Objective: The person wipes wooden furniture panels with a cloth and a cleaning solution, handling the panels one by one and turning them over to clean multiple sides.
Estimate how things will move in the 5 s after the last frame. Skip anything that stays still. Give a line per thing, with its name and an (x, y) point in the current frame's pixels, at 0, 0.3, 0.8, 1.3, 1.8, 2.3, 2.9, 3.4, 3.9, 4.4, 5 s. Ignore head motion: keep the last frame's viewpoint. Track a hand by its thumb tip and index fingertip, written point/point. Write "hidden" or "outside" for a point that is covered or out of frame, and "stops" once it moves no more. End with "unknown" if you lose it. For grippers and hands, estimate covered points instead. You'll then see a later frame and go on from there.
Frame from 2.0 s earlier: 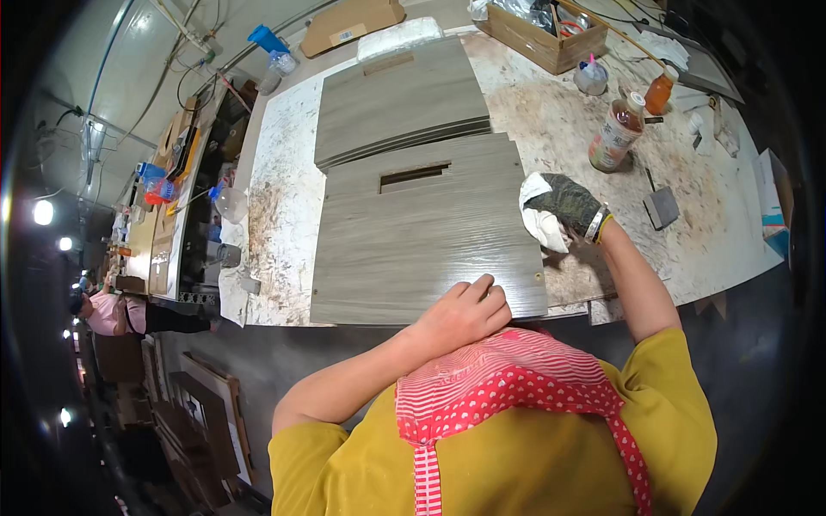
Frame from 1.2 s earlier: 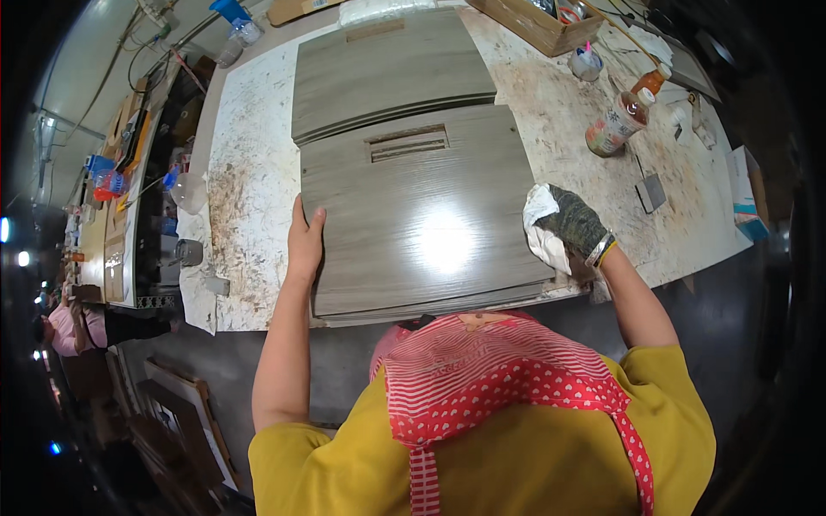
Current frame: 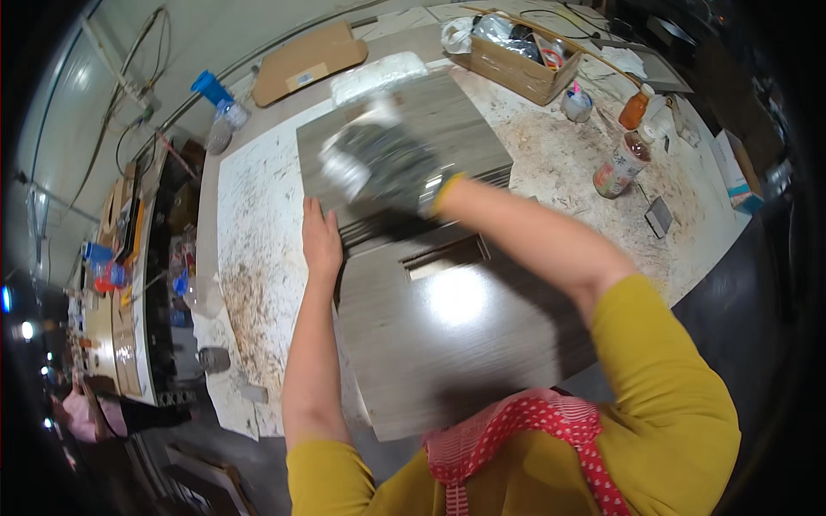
white cleaning cloth: (348, 157) (454, 109) (518, 144) (621, 253) (380, 386) (355, 269) (590, 192) (603, 246) (533, 169) (590, 244) (611, 267)
grey wood panel with handle slot: (413, 135) (413, 135) (409, 148) (453, 271) (460, 310) (460, 316) (477, 304) (478, 293) stops
left hand: (330, 213)/(314, 200) (332, 214)/(317, 198) (319, 193)/(316, 187) (378, 360)/(372, 333) (394, 395)/(403, 375) (403, 398)/(405, 377) (384, 394)/(381, 371) (385, 390)/(378, 370) (387, 396)/(377, 374) (386, 396)/(377, 373) (360, 419)/(335, 381)
right hand: (356, 188)/(342, 152) (455, 132)/(448, 119) (510, 141)/(511, 142) (624, 251)/(617, 226) (397, 359)/(375, 355) (382, 271)/(384, 262) (586, 219)/(584, 210) (594, 279)/(592, 244) (541, 181)/(540, 167) (591, 267)/(584, 240) (609, 274)/(596, 259)

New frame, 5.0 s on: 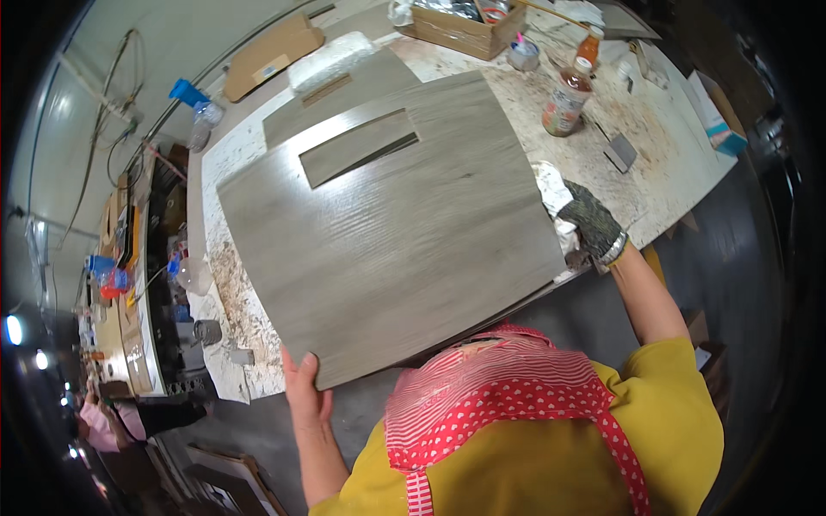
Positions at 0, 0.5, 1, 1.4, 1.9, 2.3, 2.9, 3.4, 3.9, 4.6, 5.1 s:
white cleaning cloth: (554, 196) (489, 209) (513, 202) (408, 315) (559, 237) (539, 217) (515, 197) (438, 202) (299, 228) (338, 166) (409, 152)
grey wood panel with handle slot: (394, 226) (287, 225) (325, 270) (278, 240) (497, 108) (483, 203) (432, 250) (412, 257) (419, 259) (400, 254) (433, 240)
left hand: (310, 354)/(294, 324) (162, 343)/(158, 304) (194, 355)/(197, 323) (159, 334)/(175, 260) (519, 258)/(476, 98) (585, 271)/(624, 191) (467, 280)/(455, 245) (435, 331)/(438, 301) (450, 336)/(454, 305) (446, 339)/(447, 303) (433, 315)/(433, 276)
right hand: (550, 202)/(538, 191) (488, 199)/(476, 185) (521, 212)/(506, 181) (437, 341)/(396, 255) (535, 160)/(504, 141) (578, 189)/(553, 177) (515, 208)/(511, 167) (457, 217)/(433, 197) (314, 242)/(308, 239) (356, 191)/(339, 174) (415, 155)/(411, 142)

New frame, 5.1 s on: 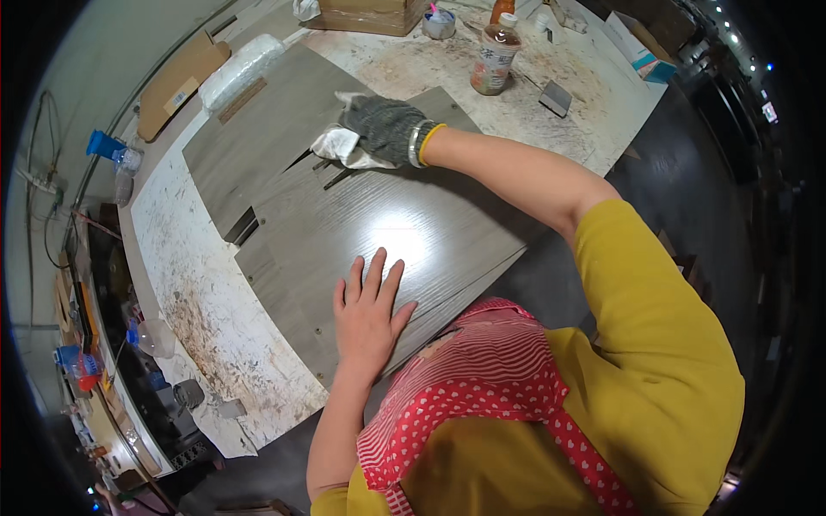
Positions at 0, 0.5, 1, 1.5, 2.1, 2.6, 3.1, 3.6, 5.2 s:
white cleaning cloth: (341, 146) (465, 101) (536, 172) (532, 217) (528, 216) (562, 202) (583, 114) (543, 72) outside
grey wood panel with handle slot: (387, 232) (389, 229) (382, 250) (372, 256) (363, 245) (383, 247) (349, 209) (313, 170) (274, 178)
left hand: (411, 309)/(399, 269) (376, 323)/(353, 291) (305, 337)/(283, 317) (340, 397)/(320, 367) (327, 365)/(291, 350) (308, 384)/(294, 357) (247, 330)/(223, 323) (197, 286)/(187, 276) (163, 274)/(161, 262)
right hand: (347, 148)/(340, 135) (467, 110)/(455, 98) (534, 151)/(524, 132) (525, 215)/(507, 184) (524, 209)/(509, 188) (555, 196)/(536, 170) (571, 97)/(541, 67) (544, 45)/(515, 20) outside

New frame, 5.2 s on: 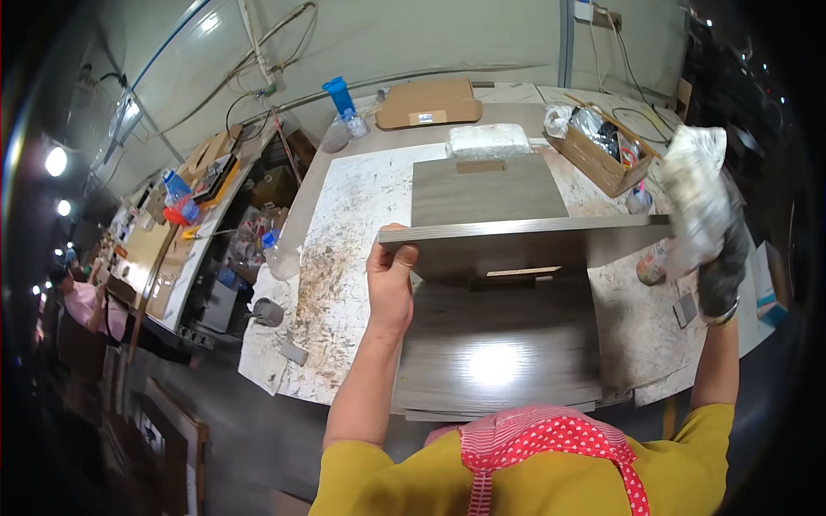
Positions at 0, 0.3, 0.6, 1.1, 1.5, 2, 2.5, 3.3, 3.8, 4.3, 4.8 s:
white cleaning cloth: (694, 193) (522, 236) (469, 219) (635, 303) (630, 310) (638, 202) (588, 169) (643, 335) (630, 262) (567, 284) (602, 353)
grey wood panel with handle slot: (510, 252) (478, 256) (479, 266) (535, 242) (567, 215) (450, 259) (418, 243) (459, 245) (429, 291) (396, 276) (451, 281)
left hand: (404, 243)/(403, 233) (426, 248)/(421, 242) (407, 258)/(402, 237) (343, 224)/(349, 207) (293, 199)/(263, 187) (339, 227)/(294, 172) (226, 289)/(197, 232) (273, 250)/(293, 221) (205, 195)/(239, 165) (183, 189)/(217, 171) (201, 164)/(230, 154)
right hand: (706, 226)/(702, 196) (556, 265)/(522, 228) (491, 222)/(464, 188) (631, 296)/(634, 253) (635, 275)/(637, 238) (623, 201)/(623, 145) (605, 196)/(605, 160) (648, 302)/(642, 261) (645, 249)/(637, 160) (579, 280)/(575, 241) (600, 365)/(605, 306)

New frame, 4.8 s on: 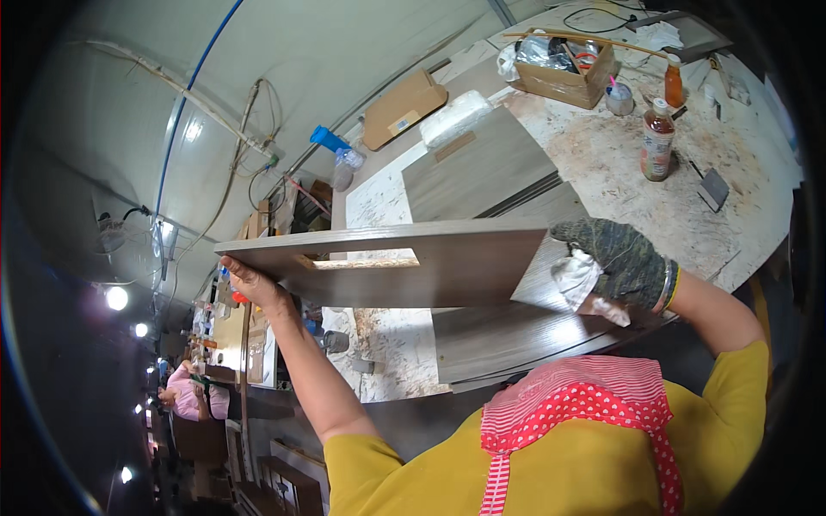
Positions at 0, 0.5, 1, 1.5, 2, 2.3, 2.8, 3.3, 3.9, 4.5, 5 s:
white cleaning cloth: (581, 281) (558, 303) (628, 243) (594, 144) (411, 212) (347, 244) (597, 249) (499, 280) (512, 320) (511, 318) (607, 249)
grey wood panel with handle slot: (394, 268) (402, 270) (477, 196) (401, 230) (383, 245) (394, 246) (405, 238) (353, 240) (409, 253) (419, 271) (503, 299)
left hand: (221, 260)/(241, 243) (237, 267)/(252, 244) (316, 228)/(314, 219) (252, 256)/(247, 227) (261, 272)/(251, 245) (248, 266)/(237, 225) (250, 297)/(244, 268) (234, 277)/(234, 253) (362, 248)/(367, 234) (343, 286)/(377, 266) (393, 311)/(403, 303)
right hand: (586, 294)/(563, 233) (556, 301)/(554, 272) (620, 218)/(602, 155) (598, 141)/(566, 77) (468, 210)/(398, 188) (464, 263)/(379, 226) (596, 248)/(574, 200) (490, 260)/(466, 221) (471, 292)/(447, 272) (477, 310)/(437, 288) (599, 229)/(594, 207)

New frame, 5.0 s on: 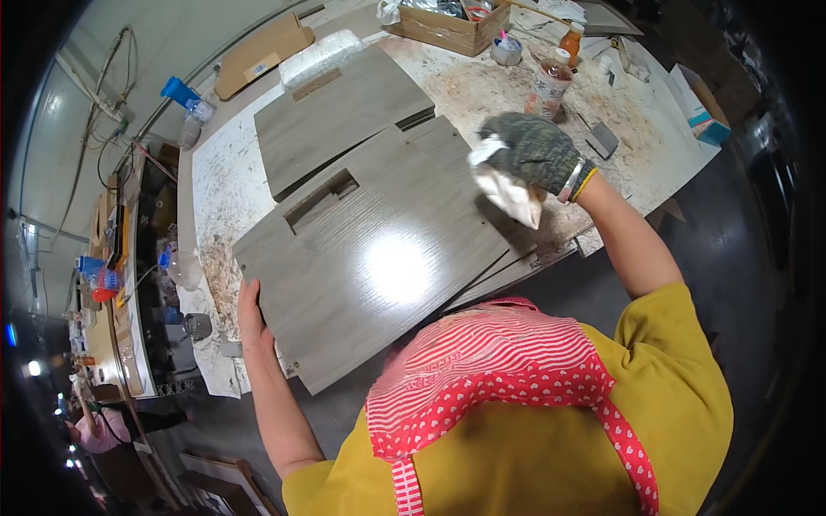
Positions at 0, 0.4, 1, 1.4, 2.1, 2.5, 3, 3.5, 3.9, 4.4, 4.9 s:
white cleaning cloth: (503, 183) (534, 207) (518, 198) (476, 110) (446, 107) (574, 190) (399, 183) (354, 142) (385, 124) (501, 146) (568, 158)
grey wood panel with handle slot: (372, 252) (396, 236) (399, 234) (296, 251) stops
grey wood panel with handle slot: (338, 116) (338, 116) (338, 116) (338, 116) (323, 120) (382, 184) (406, 225) (405, 224) (398, 228) (421, 225) (429, 219)
left hand: (252, 281)/(261, 270) (279, 231)/(267, 224) (304, 251)/(285, 238) (253, 207)/(253, 206) (246, 174)/(258, 183) (295, 242)/(307, 231) (338, 285)/(350, 272) (348, 294)/(354, 275) (344, 293)/(350, 275) (337, 295)/(339, 277) (337, 298)/(337, 281)
right hand: (494, 161)/(487, 139) (518, 184)/(509, 180) (502, 180)/(500, 178) (472, 100)/(460, 94) (420, 89)/(430, 95) (558, 165)/(545, 154) (439, 230)/(417, 212) (351, 151)/(346, 150) (379, 133)/(384, 133) (503, 165)/(498, 158) (559, 166)/(558, 150)

